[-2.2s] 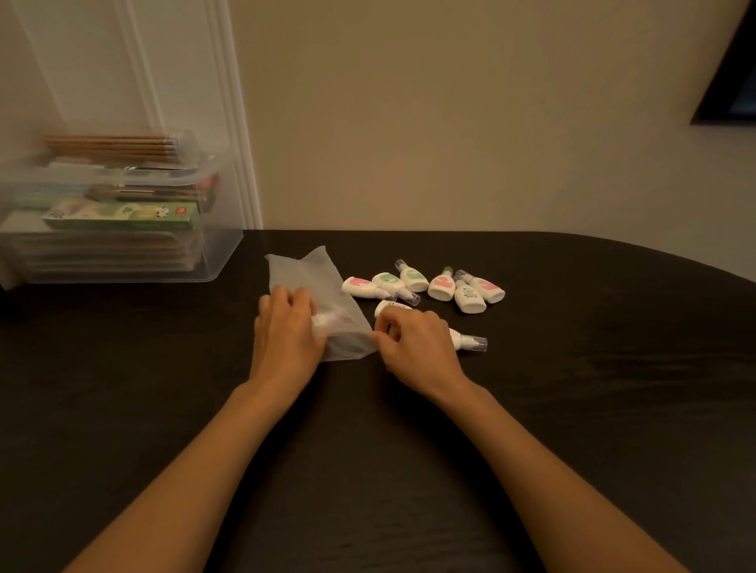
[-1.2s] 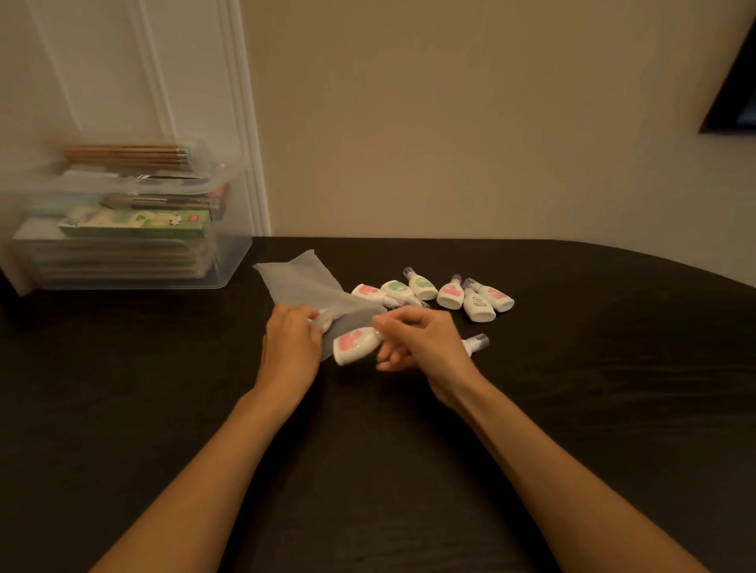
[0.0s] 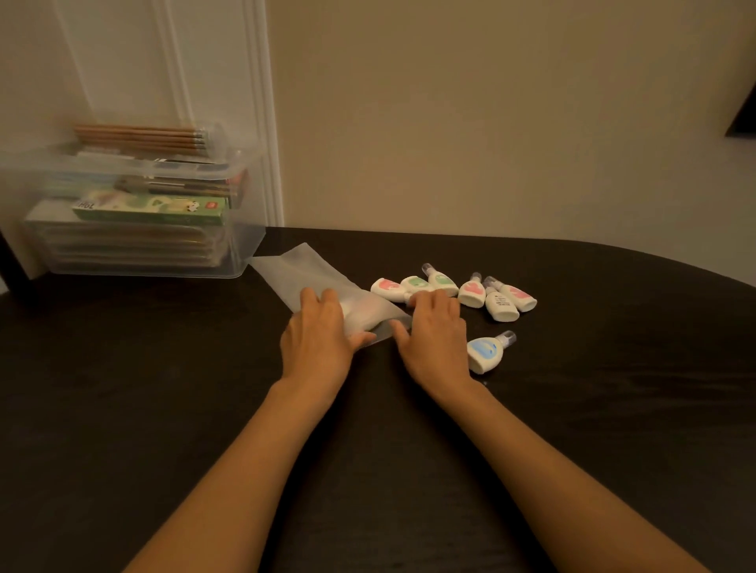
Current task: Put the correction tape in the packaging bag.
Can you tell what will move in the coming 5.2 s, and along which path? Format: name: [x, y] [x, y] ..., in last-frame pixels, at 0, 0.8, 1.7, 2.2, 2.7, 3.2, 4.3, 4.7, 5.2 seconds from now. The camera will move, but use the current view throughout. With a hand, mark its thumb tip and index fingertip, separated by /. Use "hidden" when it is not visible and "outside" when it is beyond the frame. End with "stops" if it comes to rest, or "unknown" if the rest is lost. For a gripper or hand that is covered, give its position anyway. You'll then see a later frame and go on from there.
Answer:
translucent plastic packaging bag: [326, 295] [339, 293] [339, 291] [340, 288] [343, 281] [358, 281] [353, 283] stops
white correction tape with pink label: [365, 312] [360, 300] [363, 304] [362, 293] [364, 287] [360, 286] hidden hidden hidden
white correction tape with pink label: [390, 291] [390, 289] [362, 330] [372, 322] [381, 317] [359, 302] hidden hidden hidden
white correction tape with green label: [417, 286] [417, 286] [417, 286] [417, 286] [417, 286] [417, 286] [371, 307] [356, 307] [375, 310]
left hand: [369, 328]/[337, 307] [339, 314]/[339, 285] [346, 292]/[349, 295] [371, 323]/[359, 293] [388, 321]/[383, 297] [358, 310]/[337, 280] [331, 299]/[332, 278] [333, 305]/[338, 277] [370, 317]/[352, 292]
right hand: [394, 316]/[407, 298] [404, 302]/[405, 291] [374, 343]/[373, 328] [386, 313]/[383, 291] [416, 322]/[394, 308] [399, 309]/[386, 317] [393, 322]/[388, 305] [366, 321]/[358, 306] [399, 316]/[395, 310]

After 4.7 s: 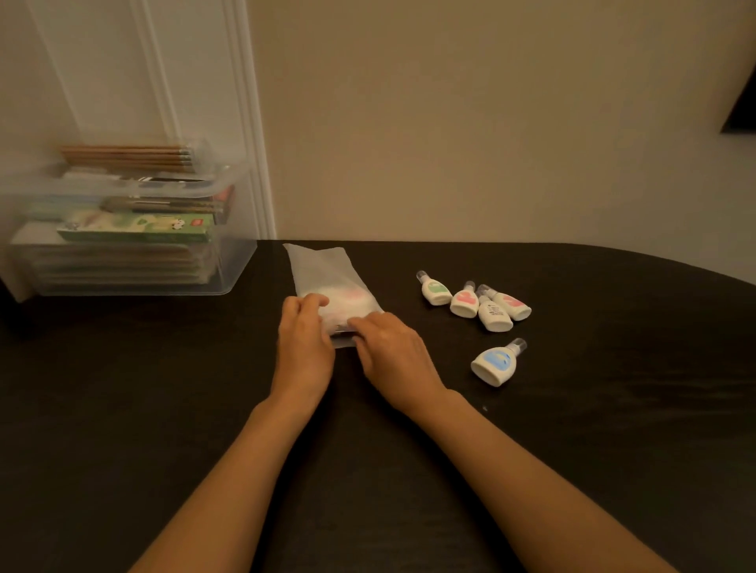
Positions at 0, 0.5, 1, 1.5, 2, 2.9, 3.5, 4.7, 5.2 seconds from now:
translucent plastic packaging bag: [333, 295] [338, 297] [353, 297] [357, 294] [358, 295] [352, 302] [348, 299] [363, 300] [367, 325]
white correction tape with pink label: hidden hidden [355, 284] [361, 282] [362, 281] [359, 293] [357, 291] [371, 283] [371, 294]
white correction tape with green label: [344, 321] [364, 324] [364, 304] [371, 300] [370, 301] [378, 311] [378, 305] [375, 305] [389, 329]
white correction tape with pink label: [464, 301] [464, 301] [464, 301] [465, 295] [466, 311] [401, 346] [389, 341] [361, 324] [361, 346]
left hand: [320, 320]/[325, 291] [359, 331]/[340, 305] [331, 312]/[328, 298] [350, 310]/[358, 295] [340, 311]/[352, 300] [354, 329]/[355, 313] [369, 316]/[369, 323] [336, 326]/[347, 328] [347, 359]/[351, 358]
right hand: [354, 337]/[345, 321] [389, 329]/[384, 323] [399, 327]/[393, 338] [438, 322]/[452, 290] [422, 325]/[413, 305] [376, 359]/[392, 347] [395, 344]/[397, 324] [393, 349]/[400, 351] [398, 392]/[411, 400]

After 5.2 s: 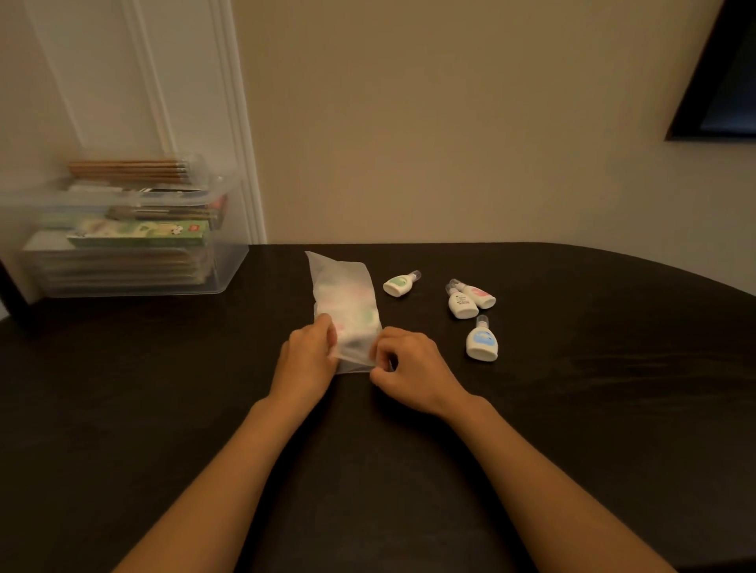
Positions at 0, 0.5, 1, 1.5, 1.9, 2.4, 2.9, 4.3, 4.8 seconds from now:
translucent plastic packaging bag: [346, 313] [346, 336] [347, 338] [348, 334] [348, 332] [348, 338] [347, 334] [347, 329] [346, 326]
white correction tape with pink label: [351, 288] [352, 297] [352, 306] [352, 305] [352, 305] [351, 303] [347, 289] [349, 283] [348, 282]
white correction tape with green label: [366, 317] [365, 335] hidden hidden hidden hidden hidden [358, 332] [358, 322]
white correction tape with pink label: [341, 331] [340, 351] [343, 358] [340, 362] [341, 354] [345, 351] [345, 351] [343, 343] [348, 345]
left hand: [330, 344]/[333, 342] [341, 326]/[343, 347] [330, 298]/[332, 302] [329, 299]/[330, 292] [324, 294]/[329, 294] [339, 318]/[339, 302] [332, 311]/[338, 296] [327, 311]/[331, 316] [336, 315]/[337, 320]
right hand: [374, 369]/[384, 374] [390, 332]/[387, 342] [355, 303]/[344, 307] [353, 298]/[344, 308] [366, 296]/[365, 293] [359, 304]/[361, 319] [362, 307]/[348, 310] [370, 312]/[355, 300] [360, 325]/[362, 334]

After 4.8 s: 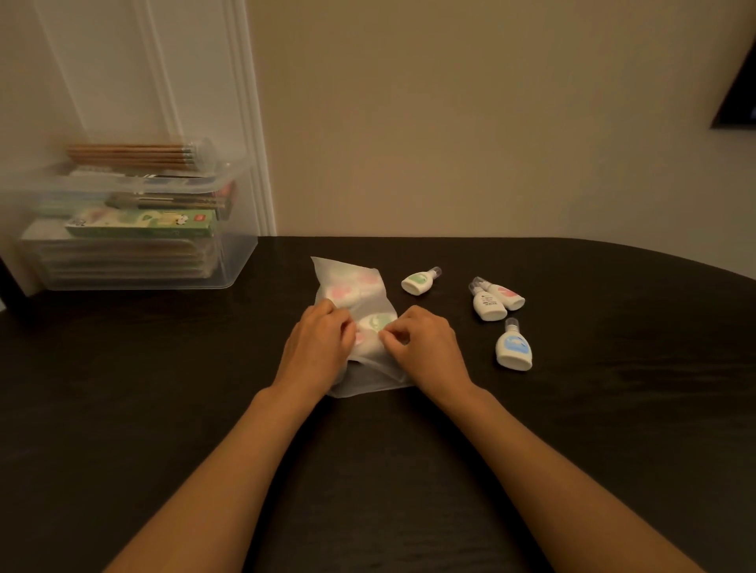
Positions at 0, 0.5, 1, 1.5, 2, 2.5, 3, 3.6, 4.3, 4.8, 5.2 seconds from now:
translucent plastic packaging bag: [364, 327] [364, 328] [363, 326] [359, 325] [358, 323] [364, 333] [369, 341] [366, 345] [380, 341] [378, 332] [375, 338]
white correction tape with pink label: [366, 279] [366, 278] [366, 276] [365, 276] [364, 276] [363, 276] [391, 283] stops
white correction tape with pink label: [341, 293] [341, 295] [341, 298] hidden hidden hidden [370, 298] [367, 299] [365, 295] [366, 292] hidden
white correction tape with green label: [377, 324] [371, 304] [371, 301] [372, 301] [373, 301] [372, 301] [382, 315] [386, 313] [395, 306] stops
white correction tape with pink label: [365, 348] [368, 349] [359, 344] [358, 335] [350, 314] [349, 319] [357, 328] [354, 328] [377, 327] [373, 321] [369, 322]
left hand: [353, 315]/[353, 321] [349, 321]/[354, 312] [360, 328]/[335, 318] [352, 347]/[356, 348] [347, 343]/[354, 337] [330, 286]/[326, 306] [326, 296]/[333, 296] [330, 296]/[331, 296] [370, 314]/[353, 333] [359, 333]/[351, 345] [351, 288]/[338, 291]
right hand: [379, 326]/[380, 336] [386, 322]/[375, 317] [378, 340]/[385, 335] [390, 345]/[377, 336] [387, 344]/[379, 333] [387, 303]/[392, 322] [392, 312]/[401, 315] [411, 299]/[411, 287] [385, 338]/[406, 309] [398, 323]/[412, 318] [413, 307]/[414, 290]

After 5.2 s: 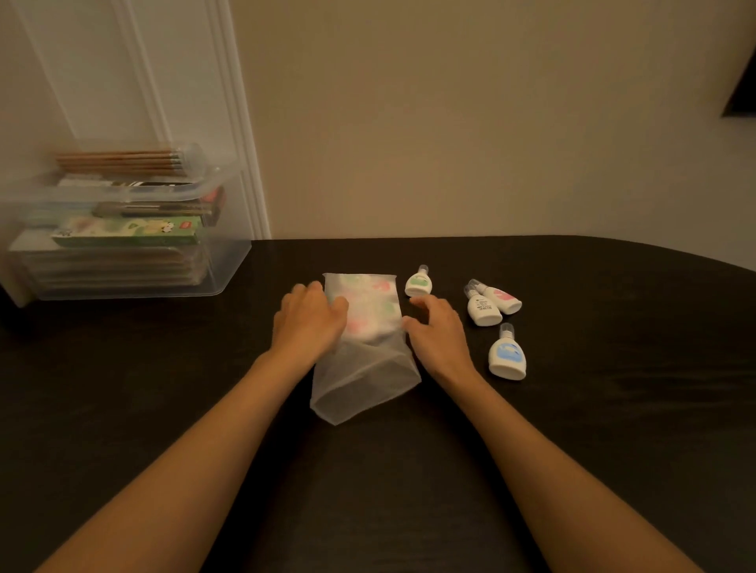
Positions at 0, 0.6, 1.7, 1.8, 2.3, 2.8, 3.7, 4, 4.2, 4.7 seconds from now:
translucent plastic packaging bag: [365, 345] [372, 345] [393, 344] [397, 345] [387, 332] [390, 320] [404, 324] [392, 329] [397, 327] [395, 342]
white correction tape with pink label: [379, 285] [378, 283] [382, 286] [385, 288] [384, 287] [386, 286] [388, 292] [389, 295] [390, 299] [392, 312]
white correction tape with green label: [385, 308] [384, 309] [398, 306] [400, 309] [403, 325] hidden hidden hidden hidden hidden
white correction tape with pink label: [359, 328] [373, 327] [384, 325] [391, 329] hidden hidden hidden hidden hidden hidden
white correction tape with blue label: [507, 357] [507, 357] [505, 359] [505, 359] [466, 328] [431, 357] [417, 337] [412, 331] [407, 332] [396, 333]
left hand: [339, 295]/[328, 297] [358, 302]/[345, 292] [365, 323]/[353, 302] [372, 313]/[365, 289] [389, 346]/[380, 343] [396, 331]/[391, 324] [419, 335]/[408, 308] [383, 342]/[369, 304] [387, 336]/[375, 296] [387, 346]/[374, 335]
right hand: [403, 313]/[405, 295] [387, 275]/[401, 259] [487, 325]/[476, 292] [507, 350]/[486, 315] [481, 326]/[473, 337] [445, 352]/[444, 349] [430, 340]/[431, 334] [418, 361]/[417, 352] [424, 351]/[422, 339] [420, 355]/[428, 345]

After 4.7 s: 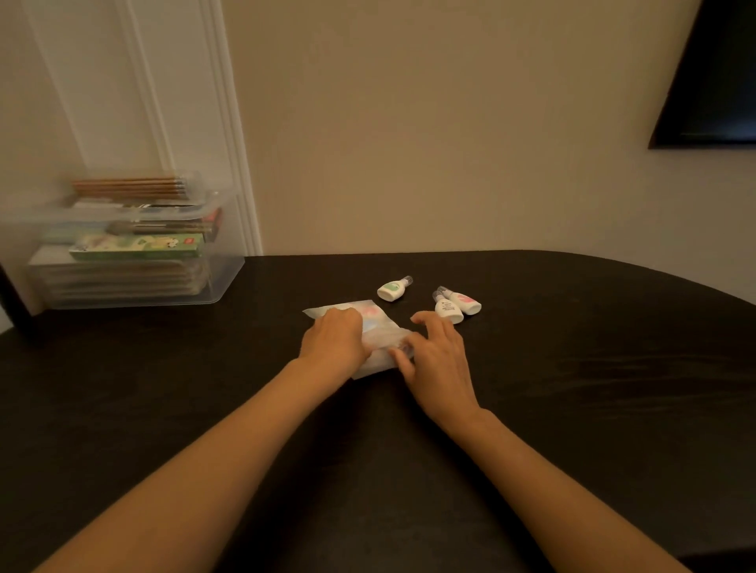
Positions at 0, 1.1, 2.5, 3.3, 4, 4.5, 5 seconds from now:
translucent plastic packaging bag: [370, 336] [381, 336] [368, 344] [363, 345] [352, 346] stops
white correction tape with blue label: [369, 325] hidden [370, 312] [369, 308] [363, 307] [365, 303] [357, 303]
left hand: [364, 340]/[353, 331] [376, 335]/[373, 343] [336, 333]/[330, 332] [355, 356]/[348, 352] [330, 328]/[328, 337] [338, 316]/[331, 328] [329, 306]/[323, 318]
right hand: [390, 345]/[398, 338] [398, 330]/[404, 332] [379, 349]/[368, 356] [391, 329]/[389, 315] [377, 318]/[384, 314] [377, 317]/[377, 316] [368, 308]/[375, 305]

